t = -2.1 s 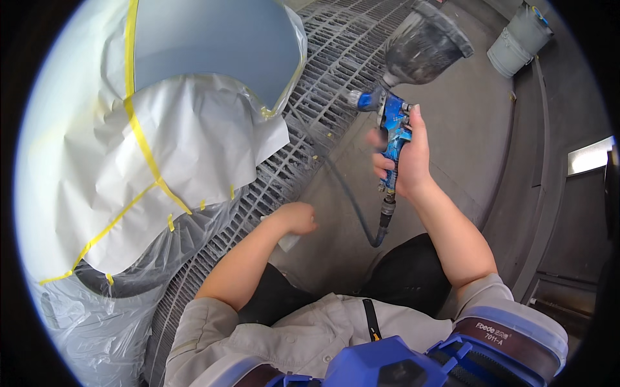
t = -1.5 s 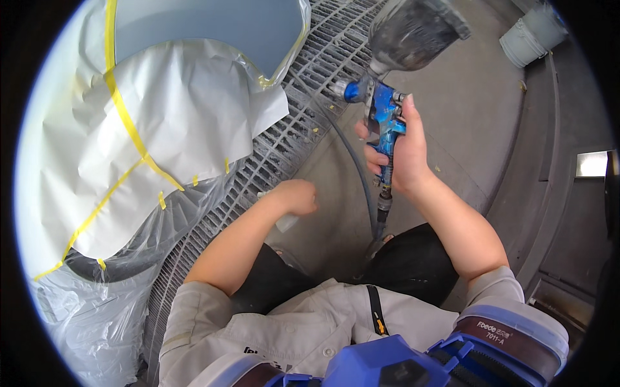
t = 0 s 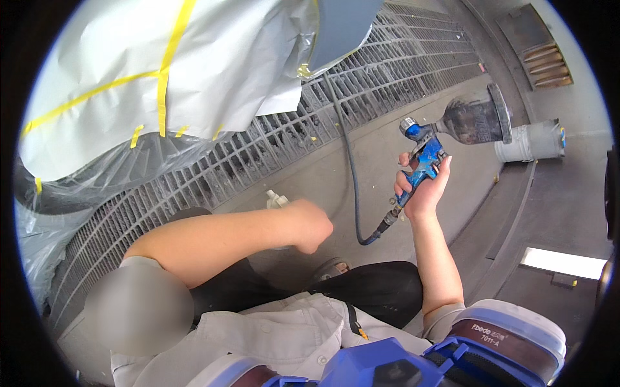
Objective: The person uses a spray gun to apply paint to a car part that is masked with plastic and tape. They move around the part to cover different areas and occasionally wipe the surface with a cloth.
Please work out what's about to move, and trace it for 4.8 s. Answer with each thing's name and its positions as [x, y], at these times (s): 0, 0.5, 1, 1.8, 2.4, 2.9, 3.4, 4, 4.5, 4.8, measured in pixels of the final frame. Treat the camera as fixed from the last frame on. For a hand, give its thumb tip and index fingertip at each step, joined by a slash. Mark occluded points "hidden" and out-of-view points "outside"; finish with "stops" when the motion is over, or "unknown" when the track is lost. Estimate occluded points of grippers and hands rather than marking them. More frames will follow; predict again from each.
blue spray gun with paint cup: [429, 145] [414, 140] [411, 139] [275, 110] [269, 110] [404, 131] [412, 137] [441, 140] [456, 133] [459, 127]
dark air hose: [356, 198] [338, 194] [335, 193] [385, 184] [387, 187] [355, 202] [352, 207] [387, 200] [412, 189] [408, 180]
small translucent plastic bottle: [279, 204] [271, 204] [267, 205] [264, 230] [262, 228] [251, 224] [250, 218] [247, 241] [240, 248] [253, 247]
left hand: [306, 241]/[305, 240] [297, 250]/[300, 245] [297, 251]/[298, 247] [281, 277]/[285, 273] [285, 272]/[285, 270] [279, 268]/[277, 263] [282, 254]/[280, 249] [285, 239]/[281, 233] [277, 242]/[270, 234] [288, 246]/[280, 236]
right hand: [449, 155]/[414, 151] [436, 148]/[397, 146] [433, 150]/[392, 150] [263, 150]/[300, 99] [257, 157]/[297, 101] [421, 141]/[380, 138] [429, 141]/[394, 137] [458, 147]/[426, 144] [470, 140]/[442, 135] [472, 133]/[447, 124]

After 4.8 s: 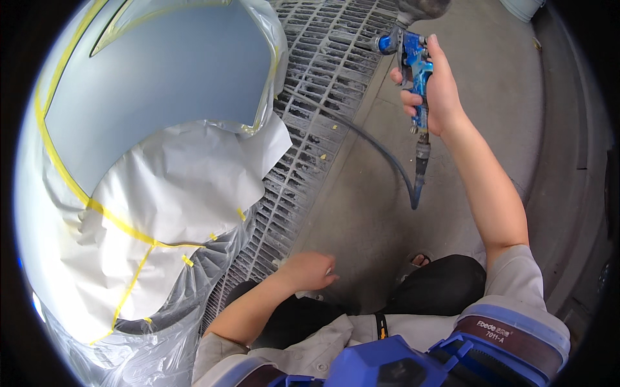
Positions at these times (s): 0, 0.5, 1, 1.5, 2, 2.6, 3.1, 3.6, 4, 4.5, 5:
blue spray gun with paint cup: [412, 46] [414, 28] outside outside hidden outside hidden hidden hidden hidden hidden
dark air hose: [397, 166] [413, 162] outside outside hidden outside outside outside hidden outside outside
small translucent plastic bottle: [302, 292] [256, 335] outside hidden hidden outside [388, 36] [397, 41] [397, 43] [398, 41] [403, 43]
left hand: [334, 278]/[326, 271] [332, 355]/[322, 344] outside unknown
right hand: [434, 38]/[396, 58] [446, 25]/[406, 72] unknown

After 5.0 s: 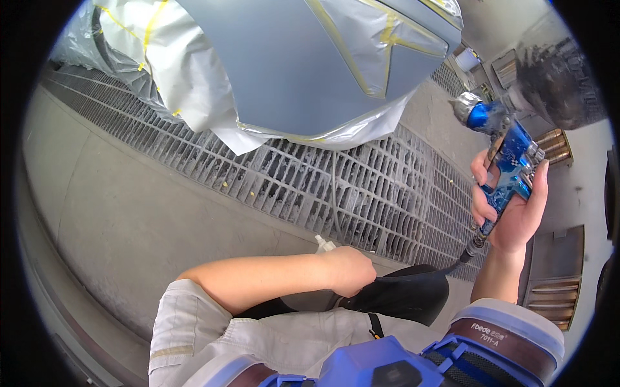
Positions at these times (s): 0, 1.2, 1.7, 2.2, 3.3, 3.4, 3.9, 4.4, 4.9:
blue spray gun with paint cup: [512, 135] [471, 181] [491, 178] [506, 166] [531, 135] [542, 129] [548, 125] [545, 125] [540, 144]
dark air hose: [431, 274] [431, 247] [455, 237] [484, 234] [490, 251] [479, 256] [462, 256] [458, 252] [462, 256]
small translucent plastic bottle: [325, 248] [317, 250] [311, 264] [305, 267] [311, 259] [310, 259] [313, 262] [307, 257] [300, 268]
left hand: [351, 286]/[352, 283] [346, 281]/[342, 276] [323, 268]/[313, 262] [309, 272]/[309, 262] [309, 256]/[310, 253] [308, 256]/[308, 254] [311, 260]/[310, 258] [307, 255]/[305, 254] [304, 254]/[301, 252]
right hand: [544, 160]/[490, 143] [485, 187]/[454, 193] [503, 185]/[481, 188] [519, 173]/[498, 168] [550, 151]/[522, 143] [554, 145]/[524, 136] [560, 140]/[537, 128] [555, 138]/[533, 131] [549, 156]/[526, 155]

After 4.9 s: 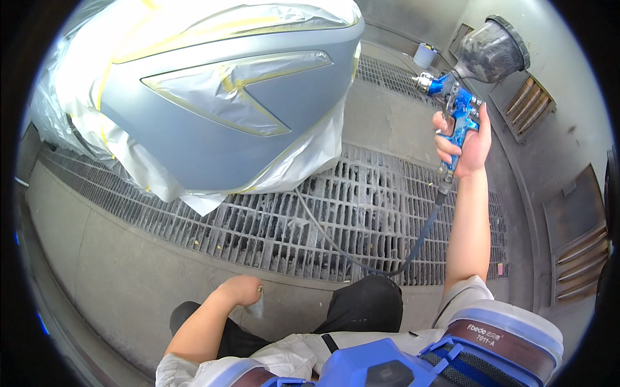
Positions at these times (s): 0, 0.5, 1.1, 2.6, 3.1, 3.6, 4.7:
blue spray gun with paint cup: [461, 95] [451, 118] [425, 130] [434, 22] [437, 37] [428, 22] [400, 37]
dark air hose: [397, 271] [399, 270] [386, 257] [464, 185] [468, 147] [469, 131] [447, 118]
small translucent plastic bottle: [256, 306] [250, 314] [272, 305] [453, 220] [480, 168] [474, 149] hidden
left hand: [255, 293]/[257, 292] [256, 299]/[255, 298] [293, 296]/[291, 293] [447, 201]/[438, 201] [468, 156]/[460, 158] [472, 138]/[465, 139] [456, 126]/[453, 130]
right hand: [483, 102]/[445, 118] [469, 122]/[439, 133] [438, 133]/[413, 139] [449, 19]/[439, 35] [445, 34]/[443, 50] [432, 19]/[440, 33] [406, 33]/[406, 47]

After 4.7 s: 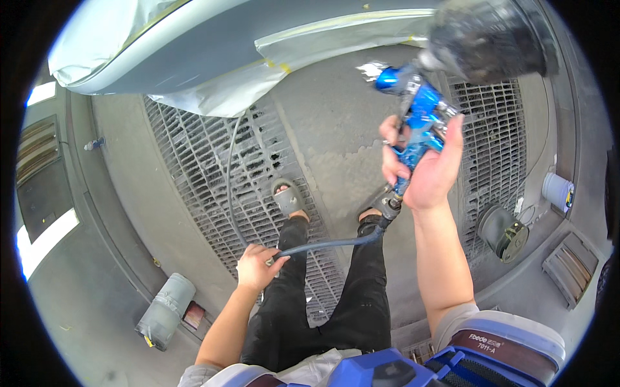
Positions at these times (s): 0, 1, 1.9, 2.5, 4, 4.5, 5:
blue spray gun with paint cup: [424, 97] [422, 121] [509, 146] [550, 152] [582, 136] hidden [574, 96]
dark air hose: [320, 245] [321, 263] [337, 231] [383, 253] [448, 215] [486, 204] [468, 200]
small translucent plastic bottle: hidden hidden [294, 267] [344, 272] [406, 249] [441, 229] [386, 216]
left hand: [286, 259]/[276, 253] [291, 271]/[284, 263] [303, 256]/[293, 252] [353, 262]/[344, 254] [421, 237]/[409, 229] [449, 221]/[440, 216] [427, 209]/[419, 202]
right hand: [464, 114]/[392, 125] [459, 133]/[396, 149] [529, 178]/[478, 153] [572, 170]/[522, 175] [592, 161]/[567, 143] unknown

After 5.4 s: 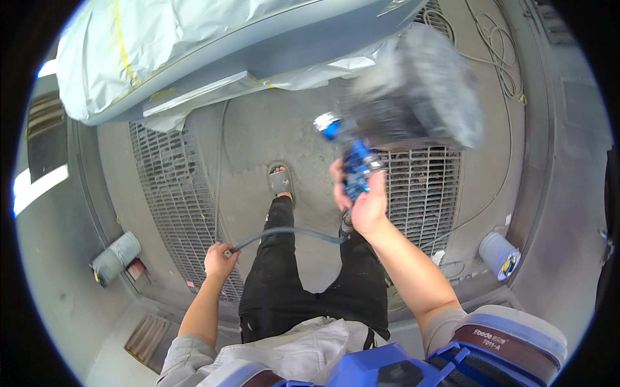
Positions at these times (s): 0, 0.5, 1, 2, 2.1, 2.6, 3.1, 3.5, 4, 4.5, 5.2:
blue spray gun with paint cup: [358, 150] [323, 140] [320, 143] [461, 121] [486, 107] [538, 66] [541, 68] [517, 69] [500, 65] [474, 63] [496, 40]
dark air hose: [281, 230] [306, 248] [281, 238] [364, 234] [376, 222] [415, 201] [426, 190] [432, 186] [432, 173] [450, 167] [474, 157]
small translucent plastic bottle: hidden hidden hidden hidden hidden hidden hidden [338, 233] [346, 218] [414, 233] hidden
left hand: [238, 253]/[231, 251] [274, 280]/[268, 279] [250, 275]/[244, 274] [318, 263]/[310, 262] [333, 263]/[325, 262] [365, 248]/[356, 245] [373, 235]/[365, 233] [384, 217]/[374, 215] [391, 202]/[381, 200] [433, 205]/[427, 206] [486, 209]/[480, 214]
right hand: [384, 165]/[337, 162] [342, 143]/[316, 131] [336, 151]/[309, 159] [490, 126]/[444, 140] [514, 118]/[464, 130] [559, 76]/[524, 88] [557, 82]/[529, 85] [535, 74]/[508, 87] [517, 67]/[492, 83] [486, 62]/[472, 80] [507, 47]/[494, 55]

